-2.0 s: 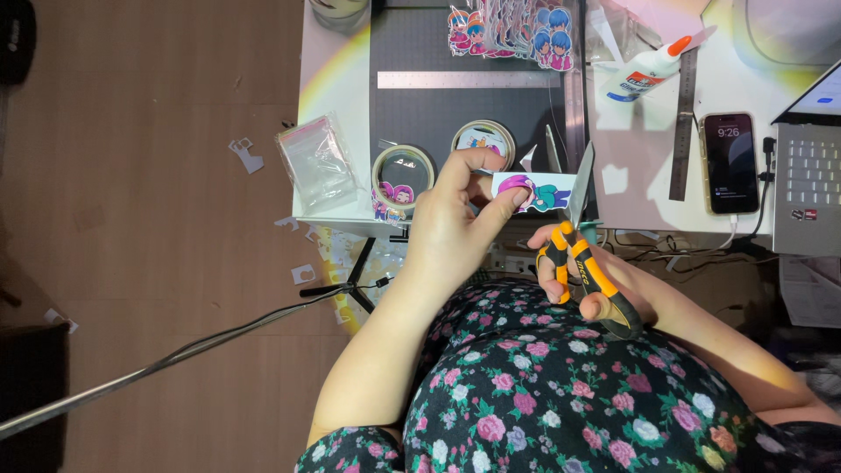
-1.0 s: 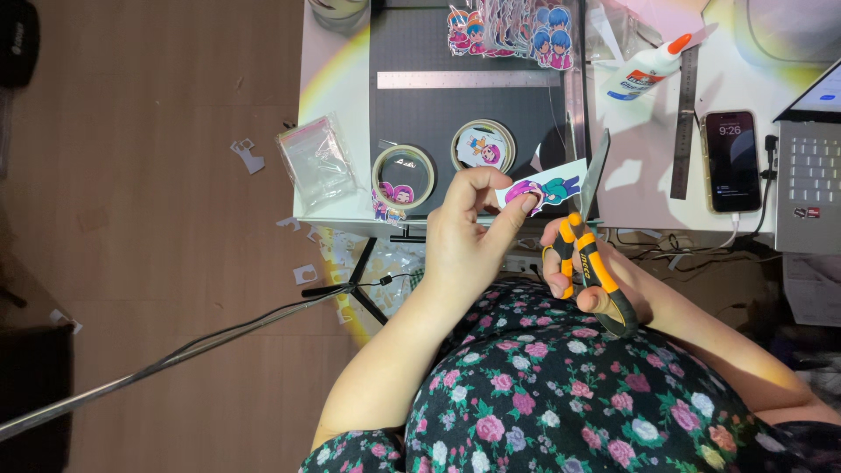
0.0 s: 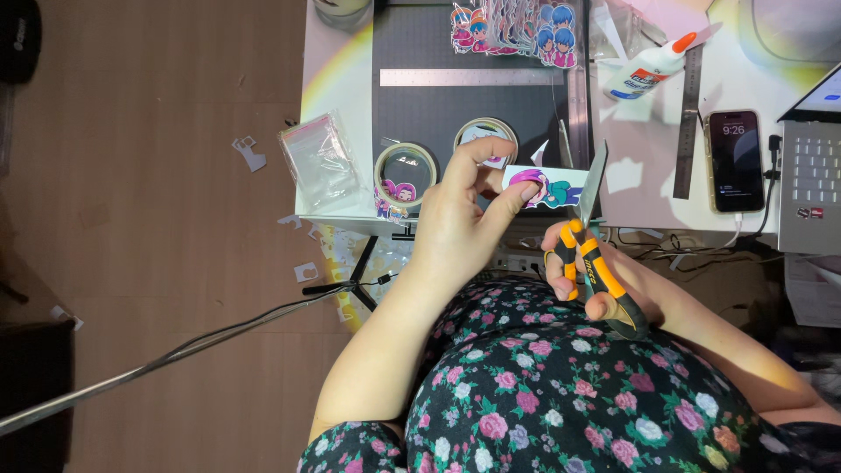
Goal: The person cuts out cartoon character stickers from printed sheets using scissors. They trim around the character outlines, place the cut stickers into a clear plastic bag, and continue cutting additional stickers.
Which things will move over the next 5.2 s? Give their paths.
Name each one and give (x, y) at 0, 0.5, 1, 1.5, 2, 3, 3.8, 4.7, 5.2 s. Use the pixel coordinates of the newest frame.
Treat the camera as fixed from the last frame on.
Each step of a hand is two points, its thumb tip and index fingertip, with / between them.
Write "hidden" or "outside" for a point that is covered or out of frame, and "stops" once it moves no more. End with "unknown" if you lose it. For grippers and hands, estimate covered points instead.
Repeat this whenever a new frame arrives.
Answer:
orange and black scissors: (589, 252) (579, 263) (578, 266) (598, 249) (598, 248) (590, 244) (583, 247) (581, 251) (575, 259)
sticker of pink-haired character in teal jacket: (545, 189) (537, 182) (542, 182) (558, 193) (572, 206) (547, 190) (530, 174) (539, 175) (542, 173)
left hand: (525, 185)/(503, 150) (530, 163)/(514, 150) (542, 163)/(530, 146) (544, 200)/(539, 164) (570, 230)/(556, 183) (529, 195)/(518, 164) (522, 189)/(479, 133) (526, 190)/(495, 130) (525, 177)/(505, 134)
right hand: (586, 324)/(543, 249) (589, 339)/(546, 273) (591, 341)/(545, 282) (612, 317)/(548, 254) (599, 303)/(568, 268) (575, 308)/(553, 248) (571, 308)/(548, 254) (574, 320)/(545, 249) (573, 328)/(546, 268)

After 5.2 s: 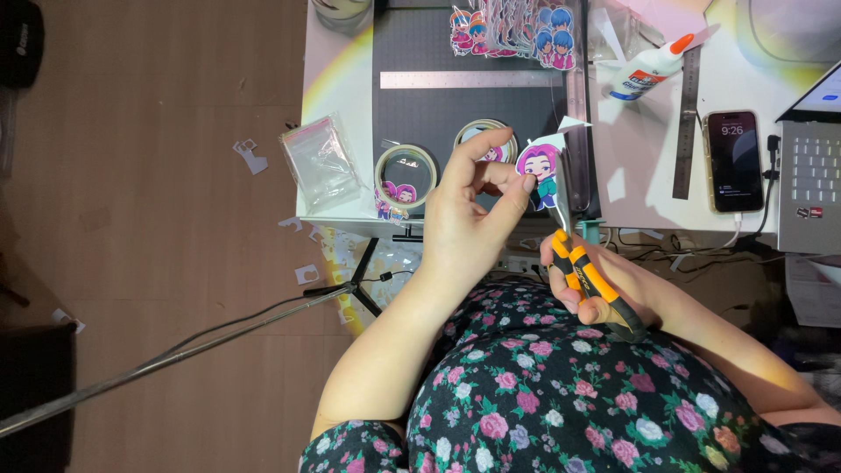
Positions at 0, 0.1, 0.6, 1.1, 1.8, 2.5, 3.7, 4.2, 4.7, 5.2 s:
orange and black scissors: (576, 260) (575, 263) (575, 264) (577, 261) (584, 259) (588, 255) (585, 262) (583, 265) (586, 262) (592, 258)
sticker of pink-haired character in teal jacket: (541, 175) (544, 172) (551, 176) (547, 177) (553, 184) (556, 186) (564, 194) (561, 198) (567, 199) (574, 193)
left hand: (525, 178)/(504, 136) (526, 179)/(513, 146) (533, 183)/(529, 162) (532, 182)/(523, 157) (538, 192)/(529, 160) (544, 196)/(532, 163) (546, 200)/(534, 147) (543, 203)/(534, 147) (552, 206)/(541, 146) (563, 190)/(558, 188)
right hand: (573, 329)/(547, 269) (574, 330)/(546, 275) (580, 336)/(543, 275) (580, 332)/(545, 275) (589, 336)/(544, 271) (585, 323)/(549, 266) (573, 328)/(551, 266) (577, 337)/(556, 274) (586, 335)/(553, 272) (605, 328)/(550, 271)

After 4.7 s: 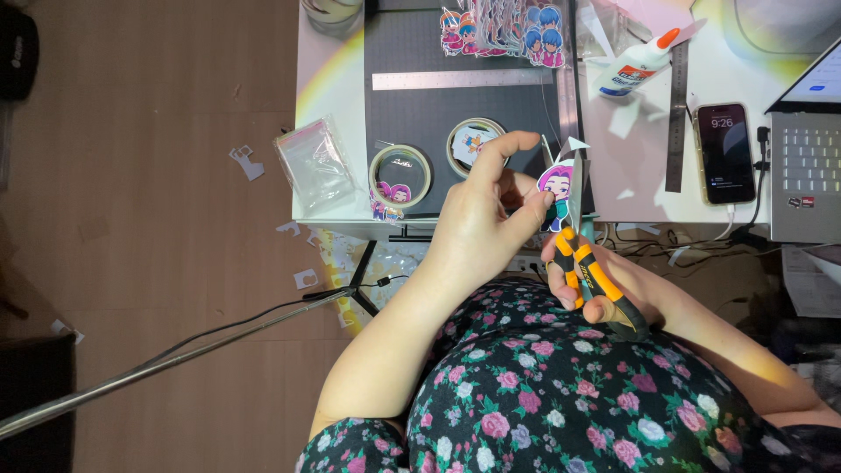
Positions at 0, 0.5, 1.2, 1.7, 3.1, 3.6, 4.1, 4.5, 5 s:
sticker of pink-haired character in teal jacket: (557, 193) (564, 188) (565, 187) (568, 193) (566, 194) (572, 203) (561, 202) stops
left hand: (542, 200)/(531, 142) (553, 185)/(548, 183) (545, 188)/(541, 202) (545, 193)/(540, 207) (544, 192)/(541, 204) (551, 202)/(546, 216) (541, 193)/(541, 205) stops
right hand: (581, 329)/(548, 267) (600, 320)/(544, 266) (595, 310)/(548, 253) (591, 315)/(547, 253) (585, 311)/(549, 253) (587, 318)/(555, 253) (581, 315)/(556, 262) stops

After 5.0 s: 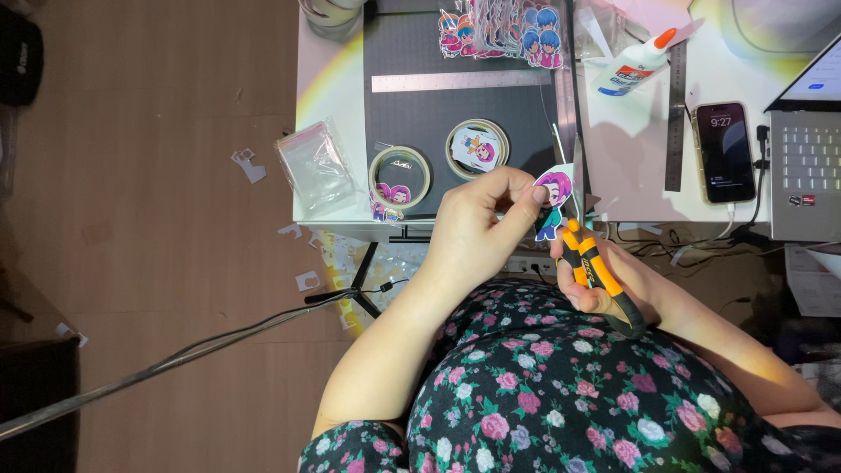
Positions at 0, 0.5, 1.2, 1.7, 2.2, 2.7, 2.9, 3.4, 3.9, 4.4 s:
right hand: (576, 314)/(552, 261) (566, 309)/(552, 263) (573, 318)/(552, 266) (570, 321)/(549, 262) (574, 315)/(555, 261) (570, 318)/(553, 269) (572, 324)/(550, 268) (587, 330)/(547, 267) (585, 328)/(550, 266) (575, 321)/(551, 269)

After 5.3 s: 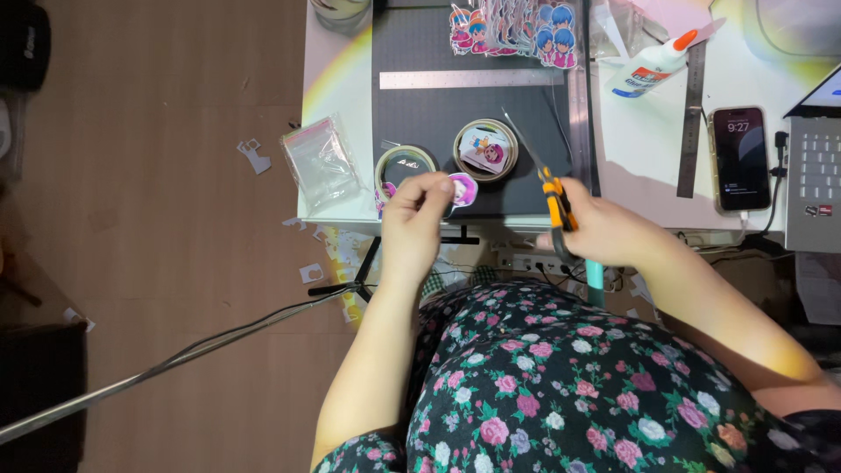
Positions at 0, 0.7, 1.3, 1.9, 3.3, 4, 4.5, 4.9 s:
orange and black scissors: (552, 194) (516, 146) (497, 146) stops
sticker of pink-haired character in teal jacket: (459, 193) (444, 223) (438, 222) (432, 200) (498, 171) (546, 177) (519, 176) (517, 183)
clear plastic bag with pink-haired stickers: (390, 188) (390, 188) (390, 188) (354, 211) (437, 210) (425, 215) (464, 222) (472, 221)
left hand: (446, 185)/(453, 183) (435, 220)/(433, 216) (403, 226)/(379, 218) (349, 214)/(347, 213) (428, 203)/(421, 196) (413, 209)/(410, 202) (450, 215)/(443, 206) (455, 214)/(450, 206)
right hand: (536, 243)/(559, 191) (528, 182)/(553, 145) (439, 218)/(437, 213) (434, 196)/(435, 191) (507, 171)/(518, 160) (562, 175)/(570, 160) (536, 178)/(559, 152) (536, 181)/(548, 173)

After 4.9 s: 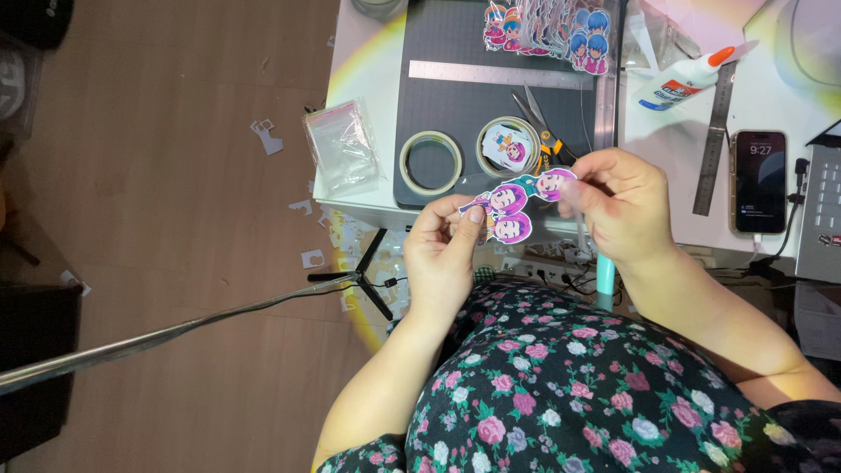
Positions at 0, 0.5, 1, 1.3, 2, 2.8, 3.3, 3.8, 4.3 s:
sticker of pink-haired character in teal jacket: (543, 185) (553, 192) (529, 193) (530, 194) (526, 205) (522, 208) (512, 202) (499, 194) (510, 196)
clear plastic bag with pink-haired stickers: (501, 215) (498, 210) (529, 212) (535, 216) (540, 225) (541, 224) (530, 221) (518, 213) (529, 215)
left hand: (478, 209)/(473, 201) (473, 206)/(468, 197) (492, 213)/(484, 197) (503, 219)/(497, 200) (517, 229)/(516, 205) (513, 228)/(510, 212) (489, 204)/(499, 218) (472, 201)/(485, 218) (487, 203)/(496, 219)
right hand: (562, 185)/(575, 177) (579, 188)/(589, 181) (560, 202)/(559, 195) (560, 202)/(563, 194) (539, 207)/(560, 150) (528, 215)/(537, 162) (535, 236)/(536, 177) (541, 212)/(563, 208) (525, 214)/(530, 215)

